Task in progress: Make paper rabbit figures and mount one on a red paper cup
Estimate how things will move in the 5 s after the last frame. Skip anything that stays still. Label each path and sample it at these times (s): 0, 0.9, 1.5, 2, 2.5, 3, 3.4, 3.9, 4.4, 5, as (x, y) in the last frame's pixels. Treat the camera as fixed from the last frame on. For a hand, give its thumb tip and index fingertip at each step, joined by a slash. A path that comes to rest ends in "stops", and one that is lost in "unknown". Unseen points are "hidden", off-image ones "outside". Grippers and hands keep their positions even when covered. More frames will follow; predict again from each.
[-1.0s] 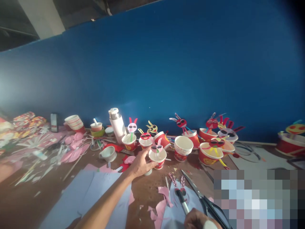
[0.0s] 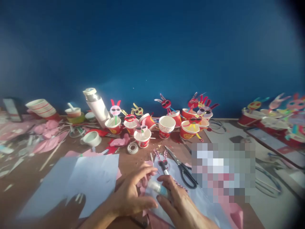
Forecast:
white glue stick: (158, 188) (134, 180) (126, 171) (125, 165) (124, 159) (125, 161) stops
white marker with black tip: (165, 171) (163, 174) (169, 201) (161, 205) (155, 216) stops
white paper rabbit head with patterned ears: (163, 163) (163, 163) (163, 163) (163, 163) (163, 163) (163, 163) (163, 166) (162, 163) (154, 177) (149, 180)
left hand: (156, 205)/(156, 171) (134, 166)/(138, 160) (124, 161)/(129, 154) unknown
right hand: (161, 197)/(157, 182) (168, 178)/(166, 175) (166, 184)/(162, 174) (163, 193)/(156, 187) (162, 195)/(156, 191) (167, 170)/(171, 169) (168, 172)/(169, 173) (168, 168)/(168, 173) (173, 175)/(170, 175) (177, 165)/(178, 163)

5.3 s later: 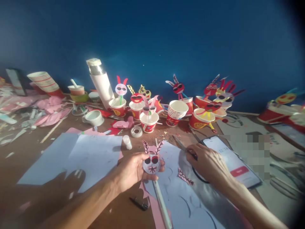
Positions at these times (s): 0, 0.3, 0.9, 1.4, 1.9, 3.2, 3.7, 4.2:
white paper rabbit head with patterned ears: (152, 163) (151, 161) (150, 160) (149, 161) (154, 169) (162, 166) (162, 168) (151, 154)
black-handled scissors: (190, 152) (199, 159) (196, 168) (200, 172) stops
left hand: (151, 155)/(160, 157) (150, 154)/(157, 156) (148, 151)/(157, 154) (147, 152)/(157, 154) (154, 159)/(162, 162) (158, 167)/(156, 169) (160, 168)/(156, 172) (147, 154)/(147, 156)
right hand: (190, 153)/(188, 152) (197, 160)/(194, 157) (197, 168)/(197, 166) (187, 168)/(185, 170) (163, 172)/(165, 182) (168, 165)/(171, 177) (168, 165)/(171, 176) (183, 152)/(183, 165)

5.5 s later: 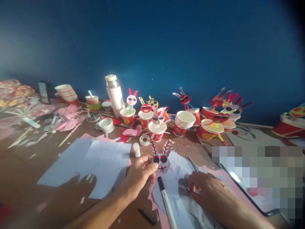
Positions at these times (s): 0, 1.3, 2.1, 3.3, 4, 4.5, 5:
white paper rabbit head with patterned ears: (161, 163) (178, 157) stops
pink patterned paper ear: (189, 190) hidden (179, 185) (166, 176) (170, 182) (174, 183) (177, 185)
pink patterned paper ear: hidden hidden (183, 193) (181, 176) (181, 187) (177, 190) (182, 190)
left hand: (160, 162)/(157, 167) (180, 158)/(176, 160) (181, 180)/(179, 185) (167, 180)/(169, 178) (171, 181)/(170, 179) (181, 184)/(176, 186) (179, 182)/(179, 182)
right hand: (195, 189)/(191, 191) (204, 180)/(199, 183) (183, 185)/(180, 179) (183, 175)/(183, 178) (183, 185)/(183, 187) (178, 186)/(176, 190) (182, 181)/(182, 186)

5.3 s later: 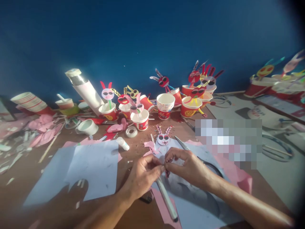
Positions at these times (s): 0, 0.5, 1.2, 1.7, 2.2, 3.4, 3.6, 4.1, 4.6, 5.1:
pink patterned paper ear: (164, 168) (165, 169) (160, 159) (162, 160) (162, 160) (162, 161) (163, 163) (163, 160) stops
pink patterned paper ear: (167, 172) (168, 170) (166, 163) (166, 164) (165, 158) (165, 167) (166, 165) (166, 157) stops
left hand: (167, 167)/(162, 170) (167, 167)/(163, 170) (165, 161)/(162, 168) (165, 165)/(162, 169) (164, 164)/(158, 166) (163, 165)/(162, 168) (159, 164)/(161, 167) (166, 169)/(163, 174) (162, 167)/(167, 176) (163, 167)/(166, 177)
right hand: (168, 166)/(168, 167) (167, 161)/(168, 166) (170, 157)/(169, 158) (169, 158)/(168, 160) (170, 152)/(168, 149) (165, 162)/(167, 168) (165, 160)/(167, 166) (165, 159)/(167, 165) (165, 160)/(170, 168) (165, 160)/(170, 168)

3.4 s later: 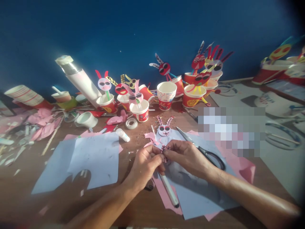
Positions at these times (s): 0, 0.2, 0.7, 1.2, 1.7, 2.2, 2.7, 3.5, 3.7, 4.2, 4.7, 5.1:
pink patterned paper ear: (163, 151) (164, 153) (163, 150) (164, 148) (163, 148) (162, 150) (161, 147) (161, 149) (161, 148) (168, 140) (166, 144) (165, 144)
pink patterned paper ear: (166, 157) (166, 155) (167, 147) (168, 146) (168, 146) (166, 151) (167, 145) (167, 147) (166, 147) (174, 137) (172, 145) (171, 143)
left hand: (164, 155)/(162, 158) (159, 154)/(162, 157) (167, 159)/(164, 164) (163, 157)/(167, 166) (164, 156)/(167, 166) (165, 157)/(165, 166) (166, 155)/(167, 166) (166, 157)/(166, 166) (164, 156)/(164, 164) (157, 149)/(159, 152) (162, 169)/(166, 176) (158, 162)/(162, 169)
right hand: (166, 152)/(168, 158) (166, 150)/(168, 156) (165, 149)/(168, 155) (166, 150)/(171, 157) (166, 150)/(171, 158) (164, 150)/(165, 157) (163, 149)/(168, 158) (165, 151)/(169, 159) (164, 152)/(165, 158) (171, 142)/(173, 149) (176, 147)/(177, 153) (177, 146)/(176, 148)

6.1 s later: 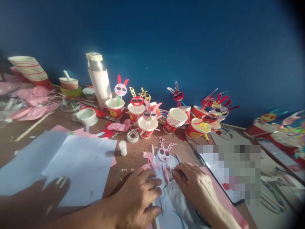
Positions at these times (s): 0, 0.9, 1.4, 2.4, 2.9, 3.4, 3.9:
pink patterned paper ear: (166, 173) (168, 170) (158, 188) (164, 179) (163, 172) (162, 172) (162, 174)
left hand: (163, 213)/(163, 200) (158, 191)/(164, 190) (156, 185)/(155, 192) (164, 166)/(163, 173) (164, 185)/(166, 188) (166, 195)/(168, 187) (163, 194)/(168, 187)
right hand: (174, 171)/(176, 176) (170, 175)/(174, 185) (161, 192)/(161, 204) (178, 198)/(174, 195) (179, 203)/(177, 201) (177, 202)/(173, 194) (181, 198)/(178, 193)

